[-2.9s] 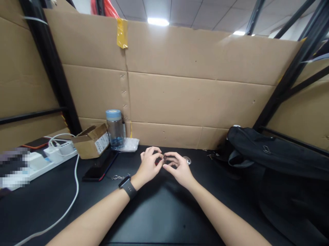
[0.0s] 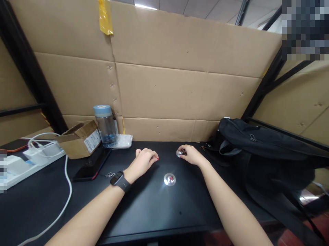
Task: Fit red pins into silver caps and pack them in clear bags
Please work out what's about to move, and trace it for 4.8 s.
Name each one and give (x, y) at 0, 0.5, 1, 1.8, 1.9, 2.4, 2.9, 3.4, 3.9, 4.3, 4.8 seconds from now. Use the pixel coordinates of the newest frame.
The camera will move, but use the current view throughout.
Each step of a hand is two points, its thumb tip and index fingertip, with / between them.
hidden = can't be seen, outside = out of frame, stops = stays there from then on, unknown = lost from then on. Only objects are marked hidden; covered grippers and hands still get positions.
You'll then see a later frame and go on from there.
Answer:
silver cap: (179, 153) (167, 149) (161, 150) (159, 152) (160, 153) (162, 154) (160, 161) (161, 164) (164, 167) stops
red pin: (158, 159) (158, 151) (158, 152) hidden hidden hidden hidden (163, 163) stops
left hand: (158, 158)/(158, 161) (157, 150)/(158, 152) (159, 152)/(160, 154) (156, 153)/(158, 154) (157, 153)/(159, 154) (159, 154)/(160, 155) (157, 160)/(162, 153) (160, 167)/(163, 161) (149, 156)/(150, 157) (150, 153)/(150, 156) (153, 152)/(155, 151)
right hand: (182, 156)/(179, 152) (169, 154)/(167, 145) (161, 158)/(162, 147) (159, 159)/(162, 152) (161, 157)/(163, 154) (164, 156)/(162, 158) (164, 161)/(164, 164) (166, 162)/(166, 165) (179, 156)/(175, 148) (180, 155)/(177, 150) (181, 153)/(178, 150)

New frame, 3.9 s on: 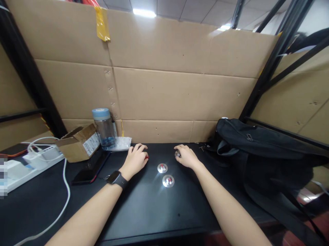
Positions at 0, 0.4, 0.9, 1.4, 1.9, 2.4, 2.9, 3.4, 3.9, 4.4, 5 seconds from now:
clear plastic bag: hidden hidden hidden hidden hidden hidden hidden hidden (115, 145) (154, 146) (160, 152)
left hand: (148, 158)/(148, 159) (149, 155)/(149, 158) (152, 153)/(153, 153) (152, 156)/(151, 158) (153, 157)/(152, 159) (152, 159)/(151, 161) (125, 147)/(128, 144) (123, 147)/(122, 148) (115, 149)/(117, 149) (152, 151)/(155, 151) (151, 160)/(159, 154)
right hand: (178, 157)/(174, 150) (179, 156)/(176, 152) (179, 155)/(177, 152) (177, 154)/(174, 150) (178, 154)/(176, 150) (179, 154)/(178, 150) (178, 155)/(179, 152) (178, 153)/(179, 151) (179, 154)/(178, 151) (175, 152)/(174, 150) (171, 189)/(165, 178)

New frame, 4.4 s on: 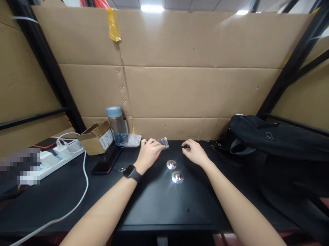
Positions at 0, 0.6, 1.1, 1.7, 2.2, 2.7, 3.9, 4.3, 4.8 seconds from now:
silver cap: (177, 178) (176, 178) (178, 175) (186, 150) (170, 150) (170, 151) (172, 148) (175, 152) (175, 166)
clear plastic bag: (163, 143) (169, 149) (175, 151) (175, 151) hidden hidden hidden hidden hidden
red pin: (179, 176) (179, 173) (179, 171) (182, 148) hidden hidden (168, 149) (171, 156) (173, 173)
left hand: (162, 147)/(164, 147) (160, 156)/(168, 151) (166, 160)/(173, 159) (168, 151)/(168, 153) (167, 149)/(167, 152) (166, 149)/(167, 151) (165, 147)/(167, 148) (159, 146)/(161, 145) (158, 160)/(170, 146)
right hand: (184, 149)/(183, 148) (181, 185)/(174, 174) (180, 175)/(178, 174) (183, 150)/(183, 151) (172, 151)/(171, 146) (172, 152)/(169, 144) (172, 155)/(171, 142) (175, 158)/(171, 149) (180, 174)/(167, 164)

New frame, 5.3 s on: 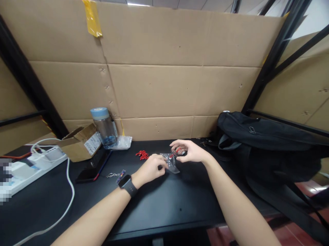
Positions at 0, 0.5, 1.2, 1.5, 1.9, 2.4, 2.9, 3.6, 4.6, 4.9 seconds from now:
silver cap: (175, 152) (180, 163) (173, 164) hidden hidden hidden hidden hidden hidden hidden
clear plastic bag: (172, 164) (167, 160) (165, 158) (163, 156) (163, 156) (163, 157) (164, 157) (164, 152) (166, 160) (162, 154)
left hand: (164, 168)/(169, 171) (170, 180)/(176, 173) (169, 182)/(176, 172) (168, 182)/(174, 170) (166, 181)/(173, 170) (161, 181)/(170, 172) (158, 161)/(160, 154) (157, 155)/(157, 145) (164, 166)/(164, 161) (158, 153)/(158, 154)
right hand: (179, 160)/(171, 148) (183, 170)/(179, 164) (179, 167)/(174, 164) (172, 163)/(174, 157) (172, 162)/(172, 156) (167, 157)/(168, 154) (170, 161)/(168, 157) (170, 154)/(174, 149) (170, 161)/(165, 161) (167, 152)/(165, 152)

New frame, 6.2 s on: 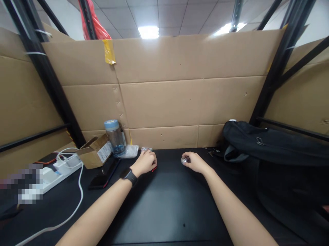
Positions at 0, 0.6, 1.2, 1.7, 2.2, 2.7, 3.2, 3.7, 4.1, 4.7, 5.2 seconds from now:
silver cap: (185, 161) (182, 158) (167, 158) (162, 160) (161, 159) (162, 159) (163, 160) (166, 170) (168, 171) (170, 170) (175, 177)
clear plastic bag: hidden hidden hidden hidden hidden hidden hidden hidden (129, 151) (125, 146) (160, 164)
red pin: hidden (158, 165) (162, 158) (164, 160) (164, 160) (164, 161) (167, 165) (169, 169) hidden hidden hidden
left hand: (155, 164)/(155, 166) (156, 163)/(156, 164) (159, 159)/(161, 158) (162, 160)/(163, 161) (161, 162)/(163, 161) (162, 161)/(163, 161) (160, 159)/(164, 158) (161, 167)/(165, 162) (128, 156)/(131, 155) (126, 145)/(128, 144) (166, 168)/(171, 166)
right hand: (185, 163)/(182, 159) (183, 161)/(179, 155) (169, 164)/(167, 153) (164, 167)/(163, 155) (163, 167)/(165, 154) (164, 165)/(166, 156) (166, 162)/(167, 166) (170, 165)/(170, 168) (172, 166)/(173, 170) (174, 165)/(175, 169) (178, 172)/(178, 174)

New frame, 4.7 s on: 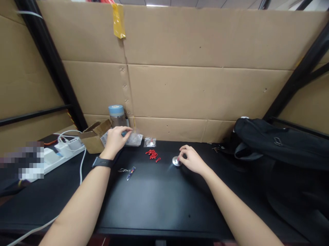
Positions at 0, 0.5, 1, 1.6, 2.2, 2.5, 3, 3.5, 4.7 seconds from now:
silver cap: (176, 161) (181, 169) (184, 171) stops
silver cap: hidden hidden hidden (190, 153) (190, 154) (186, 147) (173, 149) (171, 151) (170, 152)
clear plastic bag: (134, 133) (173, 156) (173, 154) (173, 154) (173, 154) (173, 154) (173, 154) (173, 154) hidden
left hand: (132, 132)/(133, 132) (172, 160)/(176, 158) (172, 167)/(178, 165) (161, 162)/(160, 161) (162, 156)/(160, 159) (166, 152)/(167, 152) (171, 150)/(172, 151) (169, 151)/(170, 152) (169, 151)/(171, 156)
right hand: (180, 158)/(181, 161) (184, 165)/(184, 166) (186, 165)/(187, 167) (192, 157)/(187, 149) (193, 156)/(188, 152) (187, 152)/(184, 144) (174, 156)/(175, 146) (172, 158)/(174, 147) (171, 159)/(174, 149)

